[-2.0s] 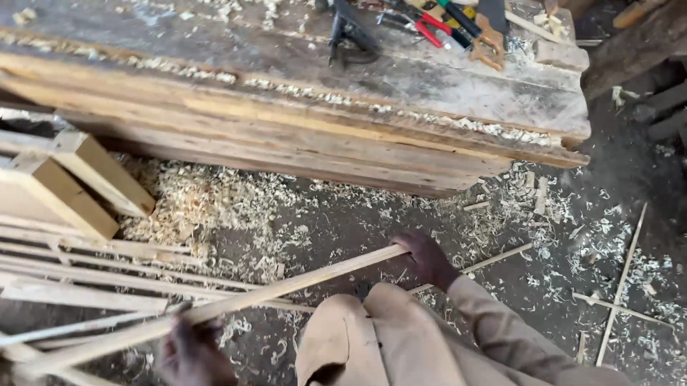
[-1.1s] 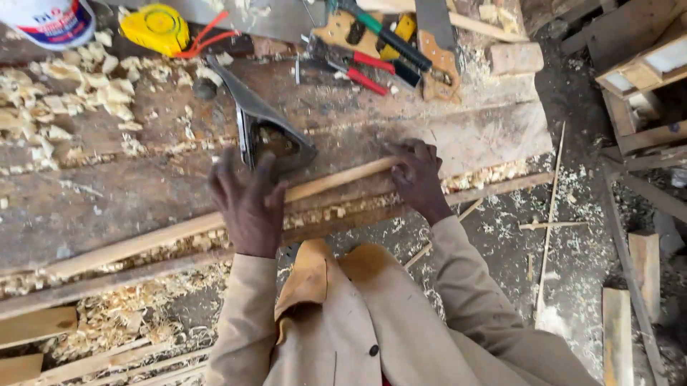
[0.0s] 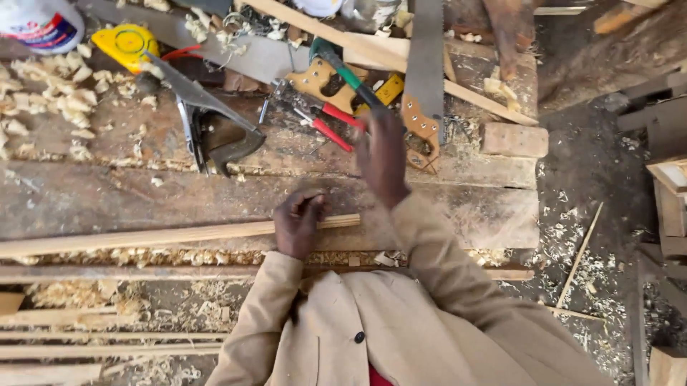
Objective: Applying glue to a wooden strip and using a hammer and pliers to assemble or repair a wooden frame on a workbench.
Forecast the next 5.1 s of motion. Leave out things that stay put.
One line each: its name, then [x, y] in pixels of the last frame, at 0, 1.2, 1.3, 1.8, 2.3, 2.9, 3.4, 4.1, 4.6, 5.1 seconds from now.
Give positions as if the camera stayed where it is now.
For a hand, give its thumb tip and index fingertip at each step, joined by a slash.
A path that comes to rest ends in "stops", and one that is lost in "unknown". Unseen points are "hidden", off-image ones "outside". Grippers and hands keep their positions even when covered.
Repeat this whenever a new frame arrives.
long thin wooden strip: [172, 235] [204, 215] [206, 213] [207, 215] [211, 213] [232, 205] stops
green claw hammer: [349, 77] [381, 248] [380, 249] [380, 246] [379, 245] [447, 258] [433, 257] [422, 246] [418, 250] [370, 237]
left hand: [318, 193]/[322, 193] [343, 207]/[345, 210] [337, 208]/[346, 208] [334, 209]/[343, 214] [332, 209]/[343, 213] [390, 201]/[406, 197] [367, 191]/[370, 191] [362, 193]/[363, 187] [324, 184]/[318, 194] [298, 210]/[302, 213]
right hand: [355, 129]/[354, 115] [371, 283]/[388, 251] [364, 283]/[383, 251] [357, 280]/[368, 251] [359, 278]/[371, 251] [427, 294]/[453, 272] [417, 294]/[438, 271] [393, 291]/[412, 265] [386, 294]/[408, 269] [337, 293]/[354, 260]

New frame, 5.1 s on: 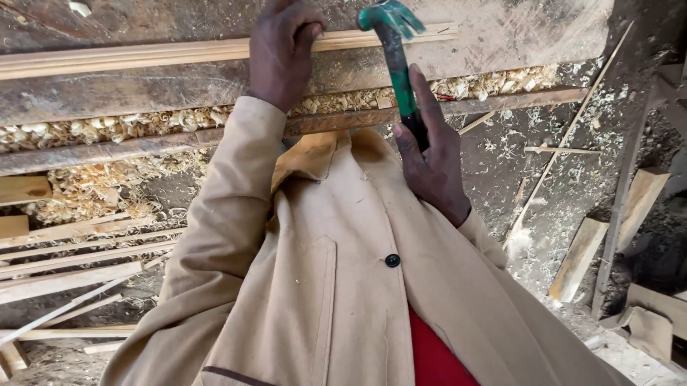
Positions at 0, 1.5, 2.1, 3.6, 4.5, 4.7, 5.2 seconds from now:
long thin wooden strip: [215, 50] [202, 58] [261, 36] [387, 14] stops
green claw hammer: [399, 75] [367, 82] [437, 64] [555, 37] [600, 13] [594, 7] [583, 0]
left hand: [315, 25]/[322, 29] [309, 39]/[311, 45] [364, 23]/[363, 30] outside outside outside outside
right hand: [400, 124]/[418, 74] [371, 125]/[372, 76] [431, 108]/[451, 60] [540, 80]/[568, 40] [575, 54]/[610, 18] [573, 49]/[606, 11] [565, 43]/[597, 3]

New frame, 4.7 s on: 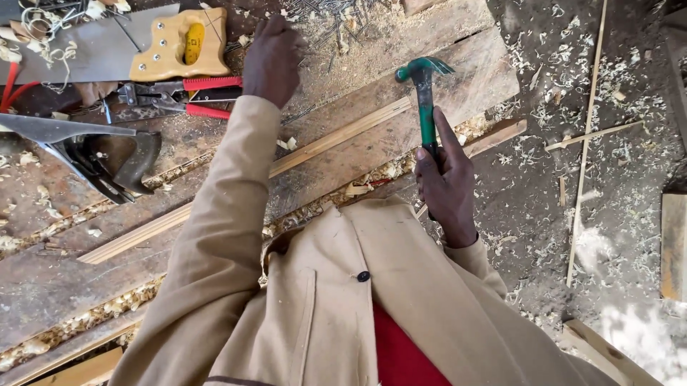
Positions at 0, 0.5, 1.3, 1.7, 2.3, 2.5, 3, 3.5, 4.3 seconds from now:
long thin wooden strip: [277, 167] [277, 167] [277, 167] [277, 167] [277, 167] [213, 204] [214, 199] [214, 199] hidden
green claw hammer: [426, 114] [414, 113] [398, 120] [338, 155] [241, 229] [222, 244] [195, 253] [183, 254] [191, 250]
left hand: [288, 44]/[302, 41] [293, 57]/[286, 56] [284, 113]/[279, 116] [204, 175]/[200, 179] [158, 223]/[164, 218] [168, 223]/[174, 222] [176, 221]/[182, 225] [178, 218]/[183, 225] unknown
right hand: [423, 149]/[441, 110] [414, 148]/[430, 107] [399, 155]/[410, 112] [344, 187]/[349, 142] [256, 261]/[251, 215] [241, 271]/[228, 232] [218, 278]/[197, 244] [211, 274]/[185, 247] [224, 262]/[194, 244]

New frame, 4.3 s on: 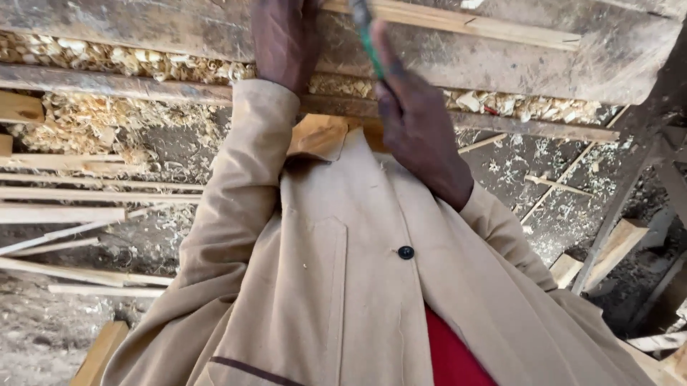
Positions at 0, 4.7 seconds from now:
green claw hammer: [368, 41] outside
right hand: [384, 86]/[397, 32] outside

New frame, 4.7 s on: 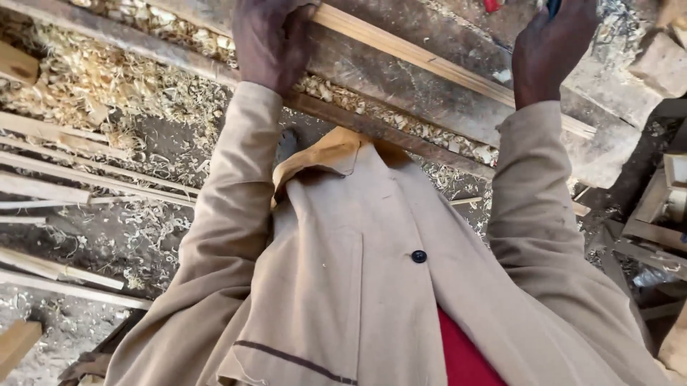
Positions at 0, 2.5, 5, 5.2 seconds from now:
long thin wooden strip: [403, 49] [378, 43] [402, 64] [405, 65]
green claw hammer: [553, 7] [516, 58] stops
red-handled cutting pliers: [491, 4] [307, 92] [362, 100] [354, 105]
left hand: [310, 1]/[293, 28] [275, 30]/[274, 48] [312, 38]/[304, 40] [317, 27]/[293, 39]
right hand: [546, 8]/outside [292, 107]/[273, 116] [336, 121]/[337, 141] [330, 129]/[332, 145]

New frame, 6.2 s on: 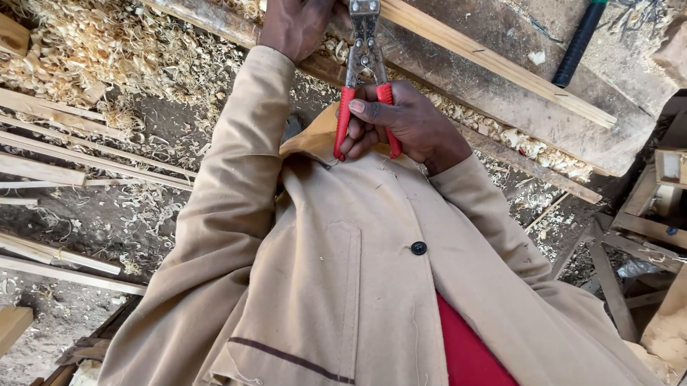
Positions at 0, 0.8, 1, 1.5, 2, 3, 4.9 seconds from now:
long thin wooden strip: [435, 32] [432, 25] [443, 32] [453, 44] [463, 56] hidden hidden
red-handled cutting pliers: [366, 77] [369, 67] [379, 66] [432, 50] [490, 63] [479, 97] [532, 113]
left hand: outside outside/[342, 14] outside/[343, 6] unknown
right hand: [348, 107]/[347, 124] [365, 75]/[340, 99] [367, 75]/[363, 105] [430, 68]/[428, 105] [492, 57]/[449, 86] [470, 106]/[453, 140] [511, 110]/[490, 111]

